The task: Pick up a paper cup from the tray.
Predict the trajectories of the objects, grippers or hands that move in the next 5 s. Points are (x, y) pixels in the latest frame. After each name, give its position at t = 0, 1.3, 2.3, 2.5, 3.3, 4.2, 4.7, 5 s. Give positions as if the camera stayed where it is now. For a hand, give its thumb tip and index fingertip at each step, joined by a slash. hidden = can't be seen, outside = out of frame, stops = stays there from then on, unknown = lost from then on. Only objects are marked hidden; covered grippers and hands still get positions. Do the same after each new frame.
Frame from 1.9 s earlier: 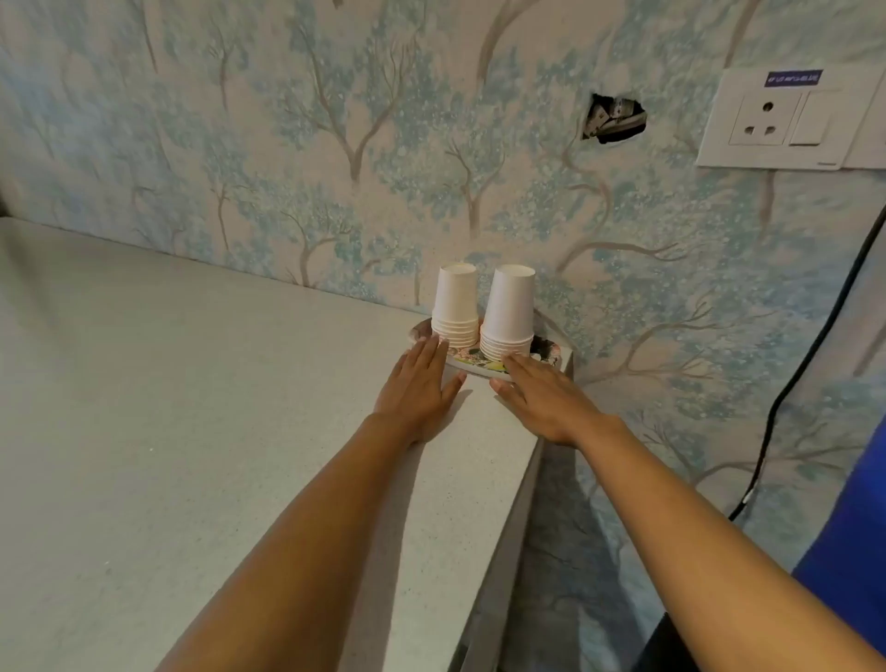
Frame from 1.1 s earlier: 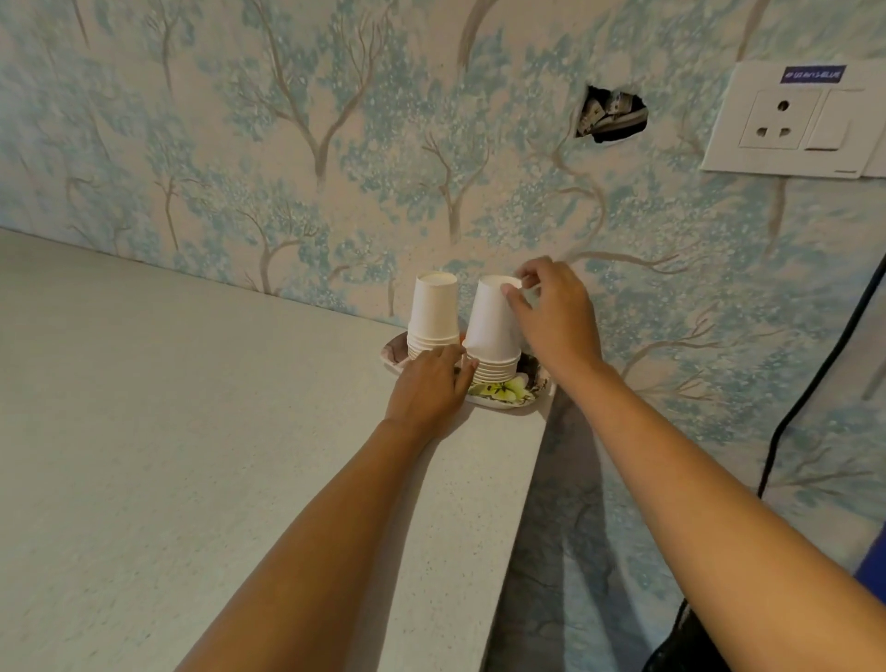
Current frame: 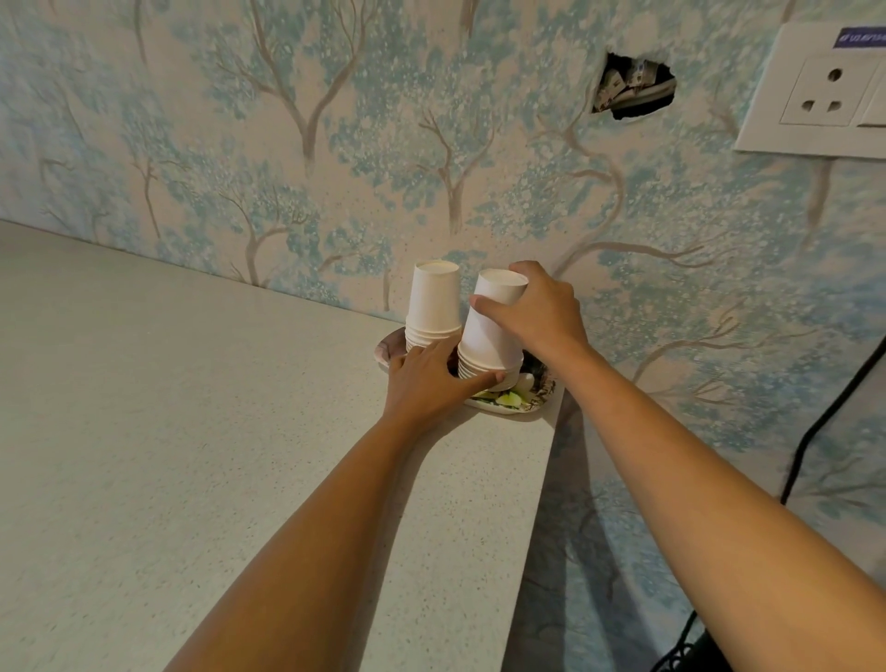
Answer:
white paper cup: (494, 319) (488, 320) (498, 324) (490, 326) (498, 328) (502, 314) (508, 306) (491, 321)
left hand: (501, 364)/(478, 333) (482, 366)/(472, 339) (512, 367)/(483, 323) (519, 358)/(480, 323) (523, 369)/(489, 324) (492, 361)/(479, 349) (489, 360)/(476, 353) (516, 365)/(486, 338)
right hand: (474, 295)/(513, 265) (469, 302)/(494, 271) (473, 296)/(494, 272) (465, 295)/(493, 268) (471, 302)/(491, 279) (466, 341)/(469, 295) (469, 340)/(464, 297) (478, 352)/(465, 294)

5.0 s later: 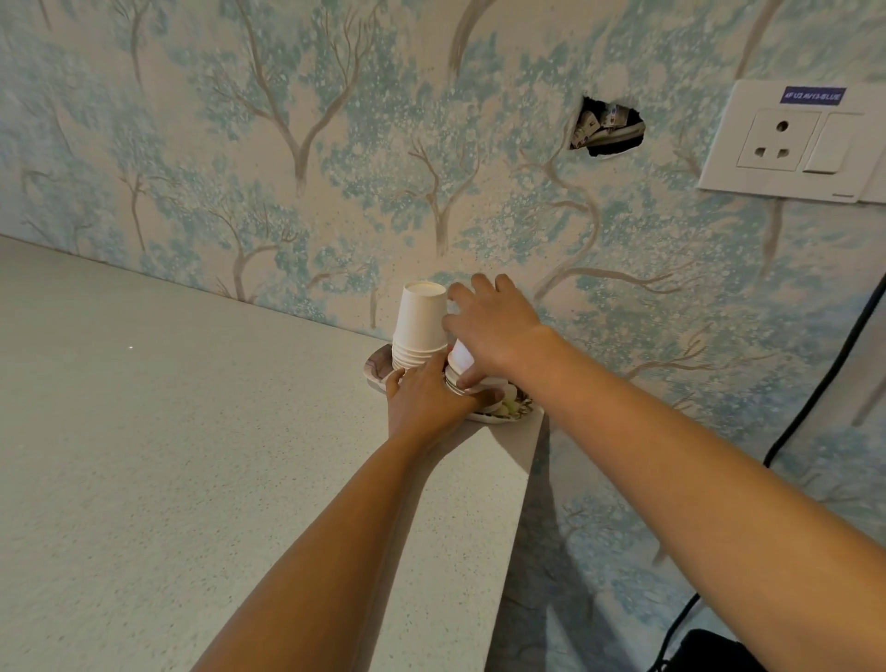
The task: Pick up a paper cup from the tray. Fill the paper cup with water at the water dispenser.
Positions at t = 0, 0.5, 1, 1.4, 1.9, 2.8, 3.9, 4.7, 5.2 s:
white paper cup: (475, 341) (489, 330) (543, 250) (596, 271) (667, 480) hidden outside outside outside
left hand: (499, 383)/(470, 357) (507, 382)/(474, 350) (504, 385)/(468, 353) (516, 334)/(495, 314) (808, 518)/(665, 417) unknown
right hand: (462, 371)/(450, 314) (474, 317)/(467, 287) (553, 227)/(573, 197) (650, 278)/(632, 284) (735, 546)/(686, 470) unknown

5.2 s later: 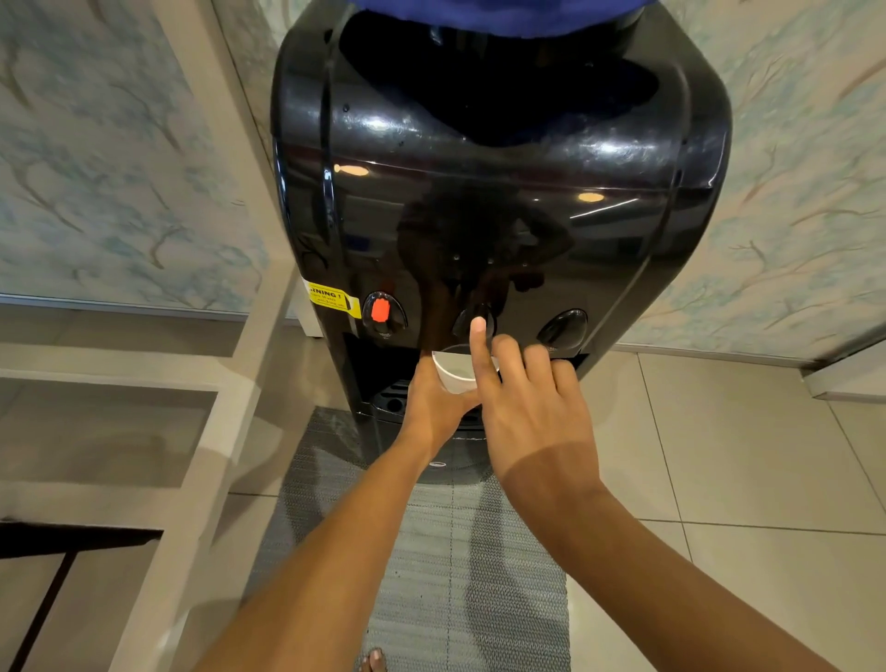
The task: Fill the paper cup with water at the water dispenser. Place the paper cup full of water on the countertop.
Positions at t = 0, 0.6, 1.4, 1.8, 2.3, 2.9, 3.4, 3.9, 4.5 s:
white paper cup: (460, 370) (460, 372) (458, 373) (459, 372) (459, 373) (459, 372) (464, 372) (453, 395) (314, 397)
left hand: (497, 379)/(474, 366) (498, 377)/(474, 356) (499, 378)/(473, 354) (499, 379)/(470, 355) (497, 379)/(468, 356) (497, 380)/(469, 358) (505, 382)/(467, 357) (476, 431)/(443, 370) (355, 454)/(301, 375)
right hand: (501, 403)/(489, 325) (499, 389)/(487, 314) (498, 388)/(486, 314) (499, 391)/(488, 315) (498, 386)/(482, 310) (503, 384)/(485, 307) (513, 413)/(492, 332) (498, 442)/(507, 399) (306, 477)/(342, 382)

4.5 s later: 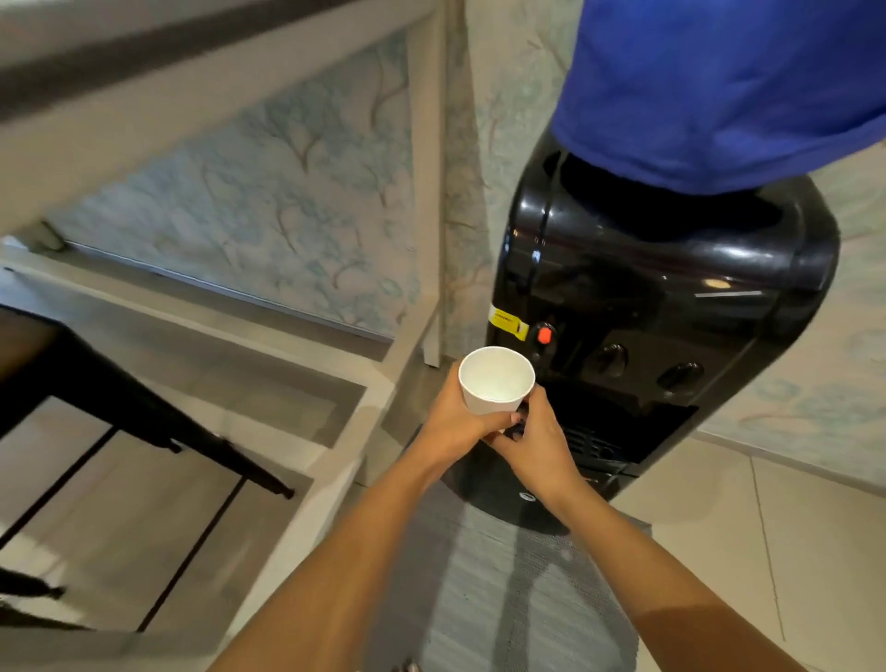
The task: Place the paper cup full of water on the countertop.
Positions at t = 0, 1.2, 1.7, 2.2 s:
white paper cup: (496, 381) outside outside outside
left hand: (518, 423)/(491, 365) outside outside outside
right hand: (480, 432)/(511, 378) outside outside outside

